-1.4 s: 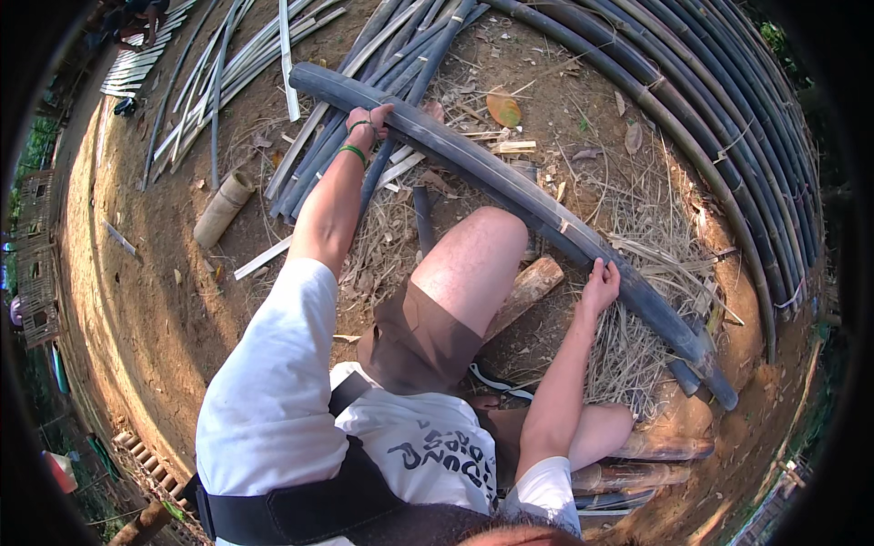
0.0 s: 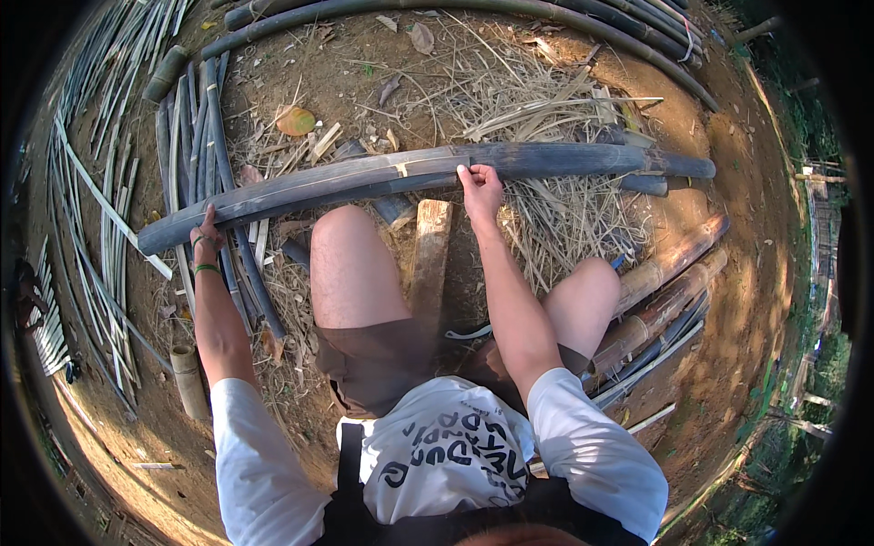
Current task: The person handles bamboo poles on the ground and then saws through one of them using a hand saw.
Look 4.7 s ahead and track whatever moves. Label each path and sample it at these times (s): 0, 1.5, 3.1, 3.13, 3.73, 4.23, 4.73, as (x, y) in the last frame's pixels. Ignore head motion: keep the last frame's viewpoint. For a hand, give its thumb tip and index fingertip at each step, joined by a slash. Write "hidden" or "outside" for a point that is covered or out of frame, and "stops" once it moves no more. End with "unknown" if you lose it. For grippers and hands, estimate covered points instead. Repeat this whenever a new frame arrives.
thick dark bamboo pole: (440, 165) (449, 165) (451, 162) (451, 161) (452, 154) (451, 160) (464, 158)
thin narrow bamboo strip: (300, 190) (317, 180) (347, 217) (342, 219) (421, 198) (558, 201) (572, 215)
left hand: (210, 201)/(214, 227) (326, 196)/(327, 176) (479, 163)/(464, 142) stops
right hand: (460, 167)/(470, 170) (475, 161)/(482, 165) (448, 197)/(459, 193) (432, 208)/(441, 201) (397, 207)/(401, 208) (616, 187)/(616, 197) (497, 215)/(517, 222)

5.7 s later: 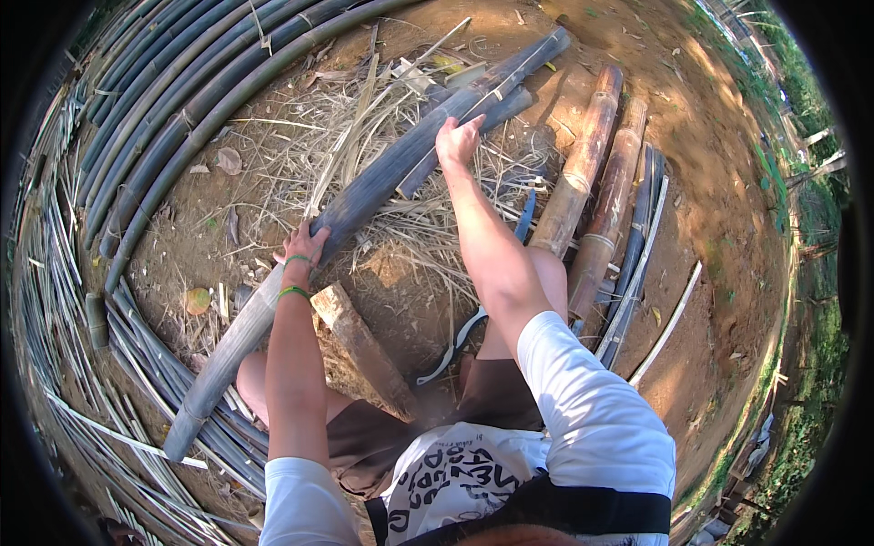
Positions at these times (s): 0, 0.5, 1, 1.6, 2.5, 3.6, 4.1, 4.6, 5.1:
left hand: (329, 229)/(310, 221) (333, 227)/(314, 219) (333, 229)/(313, 220) (335, 227)/(314, 219) (333, 228)/(312, 219) (332, 225)/(312, 219) (343, 219)/(308, 226) stops
right hand: (451, 120)/(487, 119) (427, 118)/(468, 118) (416, 130)/(457, 123) (413, 133)/(451, 124) stops

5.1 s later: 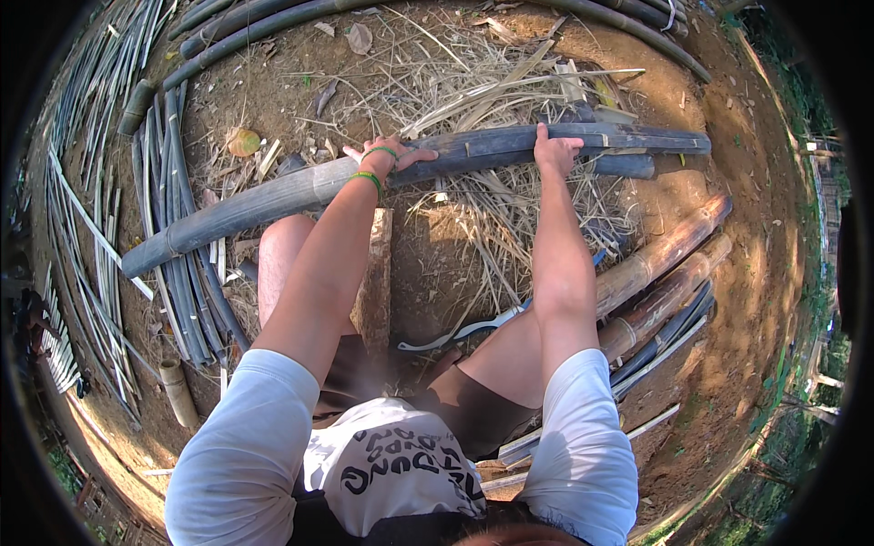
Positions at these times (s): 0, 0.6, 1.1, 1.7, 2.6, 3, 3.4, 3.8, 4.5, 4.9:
thin narrow bamboo strip: (601, 138) (595, 138) (588, 138) (587, 140) (608, 140) (616, 184) stops
wider dark bamboo slat: hidden hidden hidden hidden hidden (655, 347) (655, 347) (638, 368) (665, 293) (606, 171)
right hand: (539, 125)/(581, 144) (534, 128)/(581, 147) (517, 129)/(559, 148) (516, 127)/(558, 148) (552, 130)/(587, 153) (574, 178)/(583, 193) (608, 375)/(607, 387) (529, 428)/(532, 431) (690, 280)/(685, 278) (608, 162)/(597, 167)

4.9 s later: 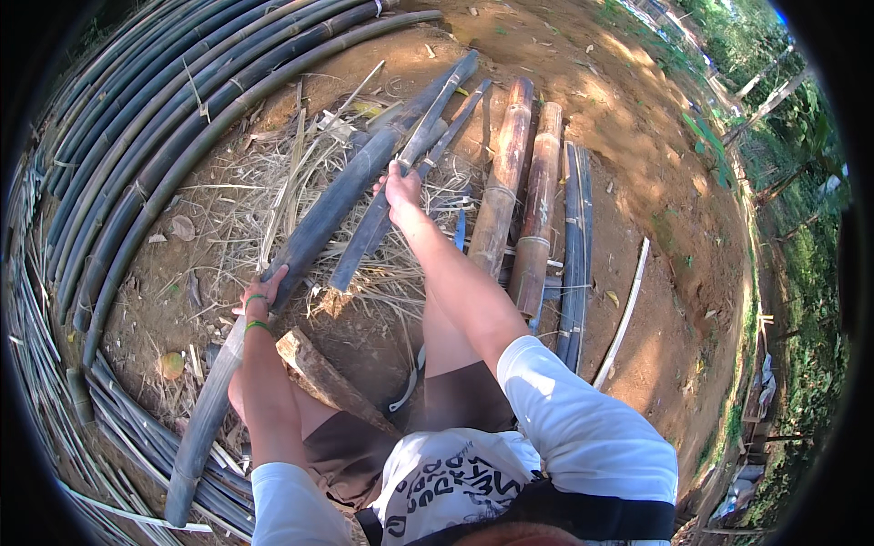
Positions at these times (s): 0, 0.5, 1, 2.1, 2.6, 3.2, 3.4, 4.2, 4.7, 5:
thick dark bamboo pole: (281, 280) (281, 284) (273, 287) stops
wider dark bamboo slat: (403, 164) (370, 176) (359, 174) (370, 166) (366, 168) (364, 170) stops
right hand: (393, 159)/(391, 169) (354, 194)/(353, 190) (347, 190)/(356, 181) (357, 183)/(369, 169) (354, 181)/(365, 170) (352, 187)/(372, 172) (349, 188)/(358, 176) (347, 186)/(365, 172) (348, 185)/(354, 182) (346, 184)/(350, 186)

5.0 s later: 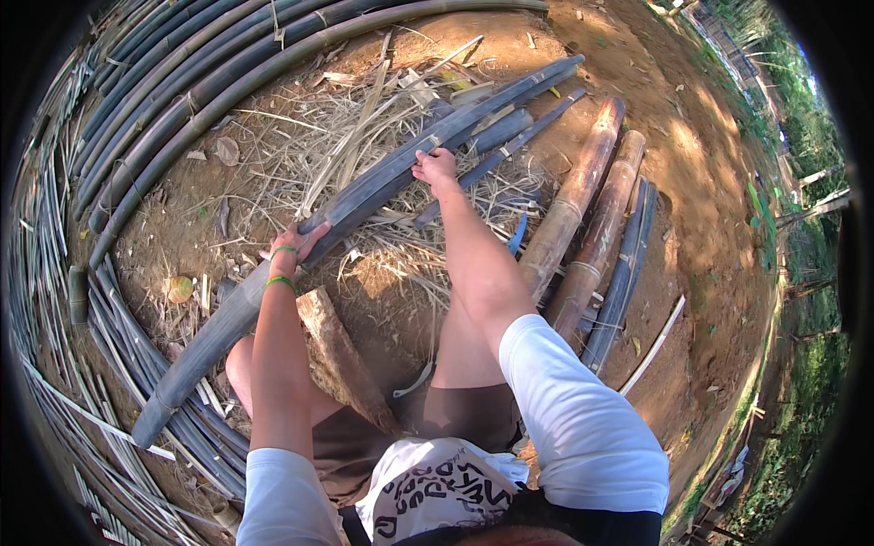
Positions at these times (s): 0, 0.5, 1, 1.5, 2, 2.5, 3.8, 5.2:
wider dark bamboo slat: (432, 139) (435, 139) (437, 140) (434, 140) (438, 144) (445, 170) (424, 165) (414, 166)
right hand: (416, 151)/(419, 154) (418, 152)/(422, 156) (420, 152)/(436, 153) (419, 152)/(442, 133) (409, 157)/(432, 145) (411, 188)/(428, 179) (396, 191)/(433, 167) (388, 186)/(421, 171)

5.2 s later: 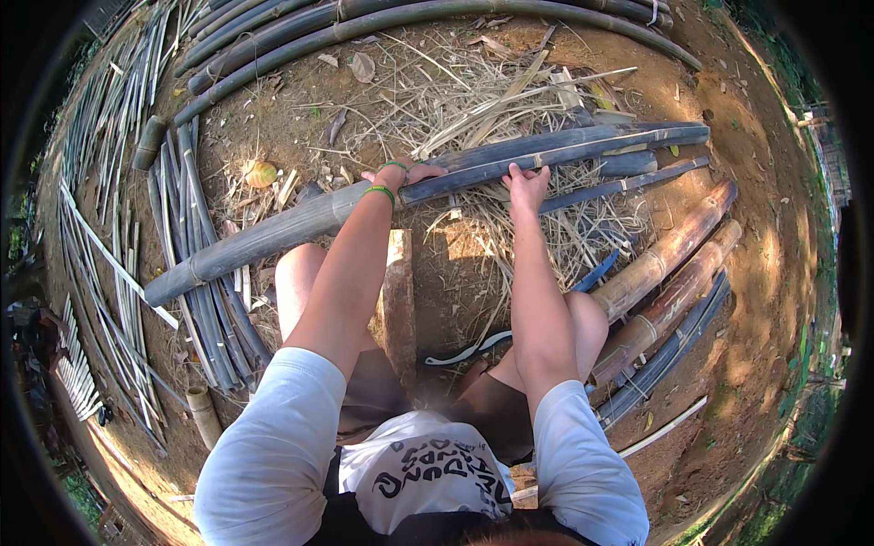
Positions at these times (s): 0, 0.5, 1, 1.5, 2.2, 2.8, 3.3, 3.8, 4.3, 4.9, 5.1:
right hand: (510, 166)/(544, 166) (515, 165)/(553, 157) (511, 166)/(522, 151) (512, 166)/(519, 152) (509, 167)/(516, 154) (496, 166)/(514, 152) stops

